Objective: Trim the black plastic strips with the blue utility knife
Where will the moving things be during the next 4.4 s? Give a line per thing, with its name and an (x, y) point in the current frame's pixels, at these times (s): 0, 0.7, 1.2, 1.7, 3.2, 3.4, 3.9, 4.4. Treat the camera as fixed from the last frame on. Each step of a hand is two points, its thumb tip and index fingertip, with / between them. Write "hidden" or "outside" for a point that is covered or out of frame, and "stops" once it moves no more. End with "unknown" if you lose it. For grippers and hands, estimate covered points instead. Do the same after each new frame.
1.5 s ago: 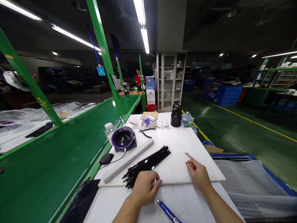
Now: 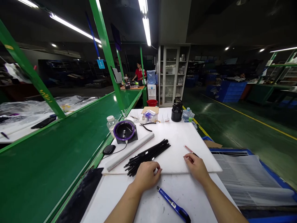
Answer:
black plastic strip: hidden hidden hidden hidden (148, 149) (149, 149) (168, 155) (173, 158)
left hand: (159, 169)/(159, 172) (158, 168)/(159, 171) (140, 154)/(141, 149) (144, 156)/(145, 154) (142, 158)/(144, 158) (142, 157)/(144, 157) (155, 161)/(158, 161) (159, 164)/(162, 165)
right hand: (184, 157)/(185, 160) (184, 158)/(185, 160) (184, 158)/(185, 160) (184, 158)/(184, 160) (185, 159)/(185, 160) (184, 159)/(185, 160) (189, 155)/(186, 153) (200, 154)/(197, 149)

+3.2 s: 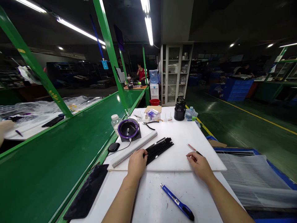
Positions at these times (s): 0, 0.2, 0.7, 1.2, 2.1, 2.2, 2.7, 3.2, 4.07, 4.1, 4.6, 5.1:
blue utility knife: (177, 201) (177, 201) (177, 201) (177, 201) (177, 201) (177, 201) (177, 201) (177, 201) outside outside outside outside
black plastic strip: (151, 147) (152, 146) (171, 153) (175, 155) (175, 157) (175, 160) (149, 219) outside outside outside outside outside
left hand: (146, 155)/(147, 155) (145, 155)/(147, 155) (158, 158)/(161, 158) (162, 161)/(165, 162) (162, 162)/(165, 163) (163, 162)/(166, 164) (161, 191)/(168, 194) (138, 204)/(143, 218) outside outside outside outside
right hand: (187, 157)/(188, 158) (187, 157)/(187, 158) (192, 153)/(189, 151) (203, 151)/(200, 147) (199, 148)/(197, 151) (197, 148)/(196, 152) (173, 176)/(178, 183) (179, 214)/(174, 194) outside outside outside outside

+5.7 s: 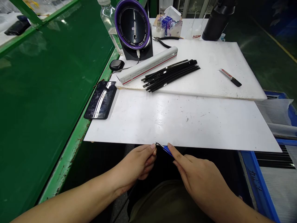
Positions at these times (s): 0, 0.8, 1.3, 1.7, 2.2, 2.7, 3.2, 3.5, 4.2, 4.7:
blue utility knife: (175, 158) (174, 160) (173, 161) (175, 158) (174, 159) (175, 160) (182, 156) (175, 156) (172, 158) (173, 159)
black plastic strip: (135, 185) (135, 188) (136, 187) (133, 185) (133, 184) (129, 185) (132, 188) (131, 187) (134, 185) (134, 187)
right hand: (177, 163)/(168, 146) (178, 168)/(166, 148) (182, 172)/(165, 149) (177, 165)/(165, 146) (180, 168)/(164, 147) (180, 167)/(167, 147) (183, 160)/(171, 141) (178, 161)/(164, 142) (176, 164)/(161, 145) (176, 166)/(162, 145)

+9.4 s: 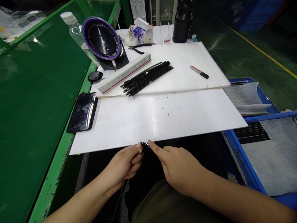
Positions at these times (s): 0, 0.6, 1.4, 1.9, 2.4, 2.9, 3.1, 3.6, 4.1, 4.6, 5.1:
blue utility knife: (160, 154) (166, 149) (158, 151) (157, 151) (158, 151) (158, 151) (159, 152) (158, 151) (158, 150) (160, 152) (162, 151)
black plastic strip: (123, 186) (125, 185) (118, 183) (119, 181) (120, 182) (120, 181) (119, 181) (119, 181) (119, 180) (119, 182) (120, 185)
right hand: (165, 160)/(150, 142) (169, 154)/(156, 137) (163, 158)/(147, 140) (164, 159)/(147, 142) (163, 159)/(147, 141) (164, 159)/(148, 141) (165, 160)/(148, 142) (165, 159)/(148, 142) (165, 159)/(147, 141) (166, 163)/(148, 143) (165, 157)/(151, 141)

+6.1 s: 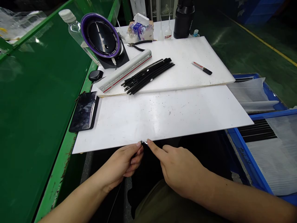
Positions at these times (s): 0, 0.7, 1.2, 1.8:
blue utility knife: (159, 152) (186, 111) (179, 115) (184, 116)
black plastic strip: (121, 183) (114, 191) (116, 185) (100, 134)
left hand: (142, 142)/(139, 155) (135, 148)/(141, 161) (133, 144)/(137, 153) (41, 38)/(59, 48)
right hand: (165, 160)/(148, 141) (188, 118)/(178, 97) (175, 121)/(168, 115) (154, 155)/(146, 148)

